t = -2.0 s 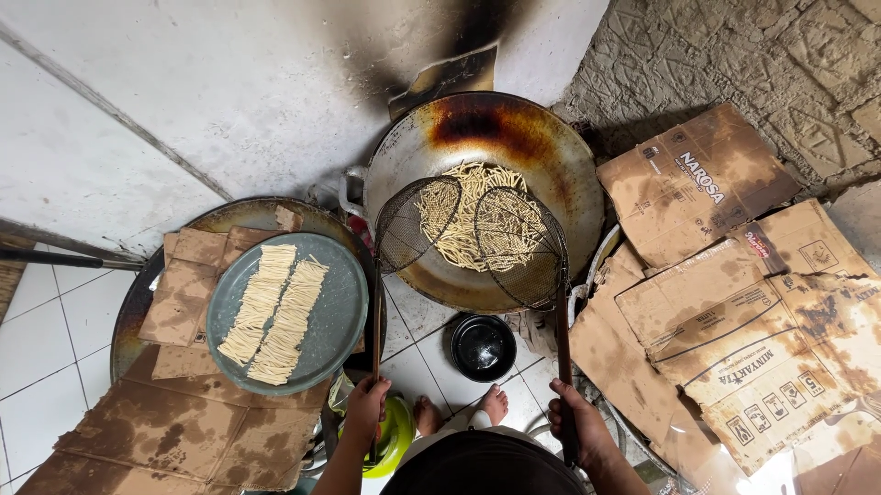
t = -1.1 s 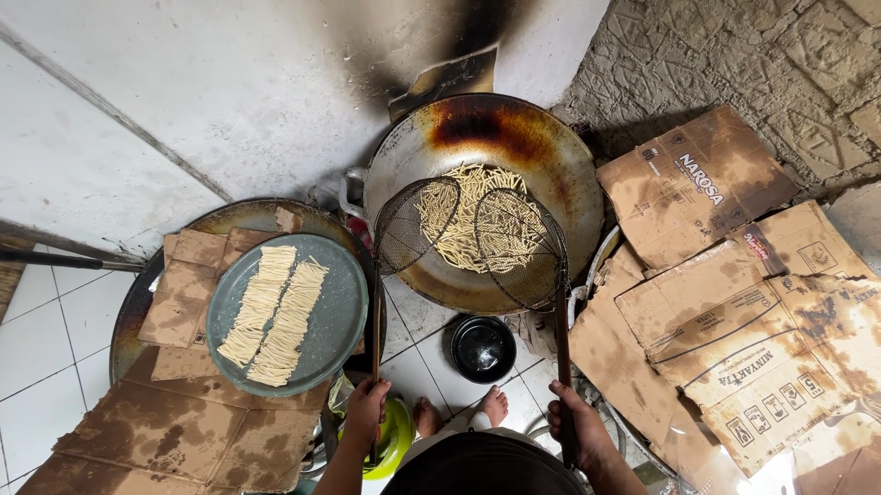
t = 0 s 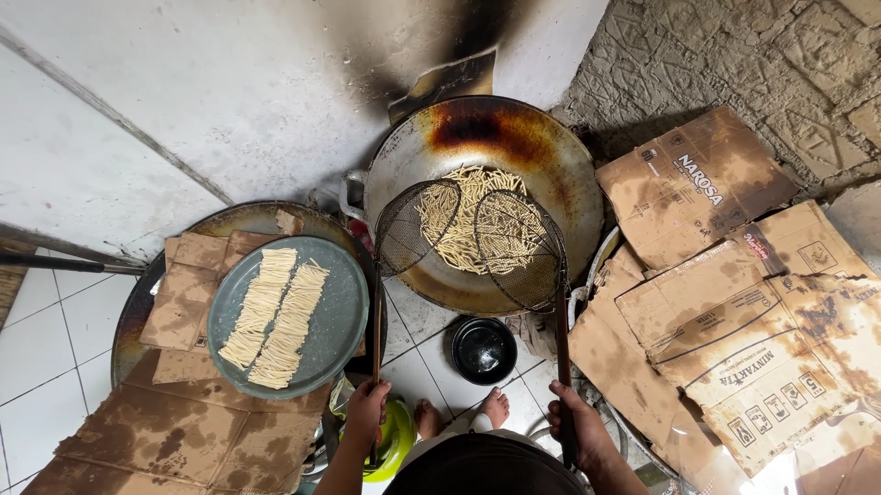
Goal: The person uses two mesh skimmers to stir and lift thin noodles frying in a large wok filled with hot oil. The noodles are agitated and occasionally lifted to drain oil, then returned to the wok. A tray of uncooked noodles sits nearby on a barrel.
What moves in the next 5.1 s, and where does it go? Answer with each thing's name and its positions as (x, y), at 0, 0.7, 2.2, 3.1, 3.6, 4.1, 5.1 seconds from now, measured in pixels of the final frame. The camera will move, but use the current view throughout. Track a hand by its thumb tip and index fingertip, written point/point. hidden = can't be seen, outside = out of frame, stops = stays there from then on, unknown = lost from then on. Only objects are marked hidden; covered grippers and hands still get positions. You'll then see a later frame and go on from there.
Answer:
mesh skimmer with thin dark handle: (403, 238) (404, 237) (402, 238) (393, 236) (389, 235) stops
mesh skimmer with reddish wooden handle: (534, 261) (535, 260) (533, 261) (521, 262) (514, 261) stops
right hand: (552, 384)/(554, 390) (553, 383)/(554, 389) (551, 384)/(552, 390) (544, 392)/(543, 393) (536, 394)/(537, 396) (530, 394)/(530, 395) (529, 392)/(535, 401)

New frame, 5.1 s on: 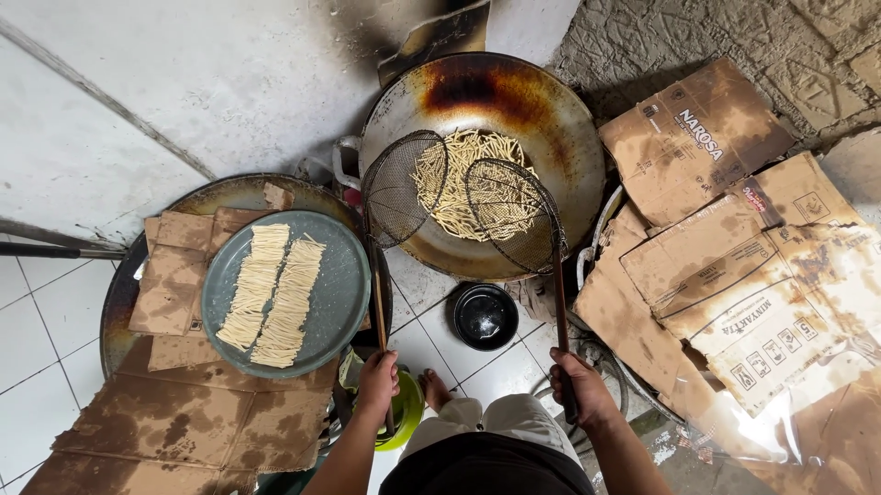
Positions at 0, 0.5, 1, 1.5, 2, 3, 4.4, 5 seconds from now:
mesh skimmer with thin dark handle: (391, 202) (391, 199) (394, 167) (392, 127) (388, 104) (381, 129) (399, 117) (402, 123)
mesh skimmer with reddish wooden handle: (529, 226) (519, 228) (512, 218) (502, 170) (497, 130) (502, 150) (494, 144) (540, 107)
batch of fried noodles: (476, 184) (476, 184) (481, 175) (481, 162) (482, 170) stops
left hand: (395, 353)/(394, 361) (395, 355)/(395, 361) (410, 342)/(409, 336) (434, 327)/(430, 324) (430, 303)/(426, 297) (412, 315)/(409, 309) (406, 286)/(405, 284) (412, 288)/(413, 288)
right hand: (552, 352)/(557, 360) (546, 353)/(544, 352) (538, 319)/(545, 313) (524, 264)/(529, 256) (520, 233)/(525, 228) (525, 265)/(535, 254) (516, 252)/(531, 242) (547, 209)/(555, 203)

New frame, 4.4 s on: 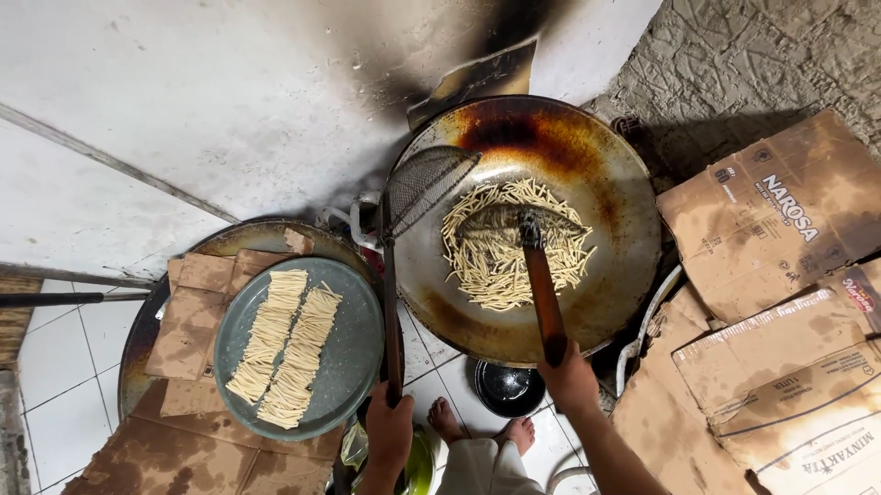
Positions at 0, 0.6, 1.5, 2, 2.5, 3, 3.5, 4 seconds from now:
mesh skimmer with thin dark handle: (414, 199) (417, 208) (422, 215) (426, 225) (435, 232) (420, 218) (404, 193) (406, 198)
mesh skimmer with reddish wooden handle: (526, 226) (583, 188) (574, 194) (611, 200) (580, 244) (504, 259) (492, 244) (498, 259)
batch of fried noodles: (515, 245) (517, 239) (514, 245) (516, 247) (496, 243) (462, 243) (461, 246) (478, 264)
left hand: (407, 402)/(407, 397) (413, 407)/(414, 406) (424, 398)/(426, 392) (427, 397)/(428, 388) (447, 382)/(444, 382) (430, 367)/(431, 367) (412, 354)/(412, 350) (413, 355)/(415, 353)
right hand: (542, 360)/(562, 344) (583, 312)/(594, 301) (578, 300)/(586, 293) (628, 312)/(634, 309) (589, 341)/(583, 344) (517, 347)/(519, 353) (518, 415)/(521, 395) (554, 449)/(555, 419)

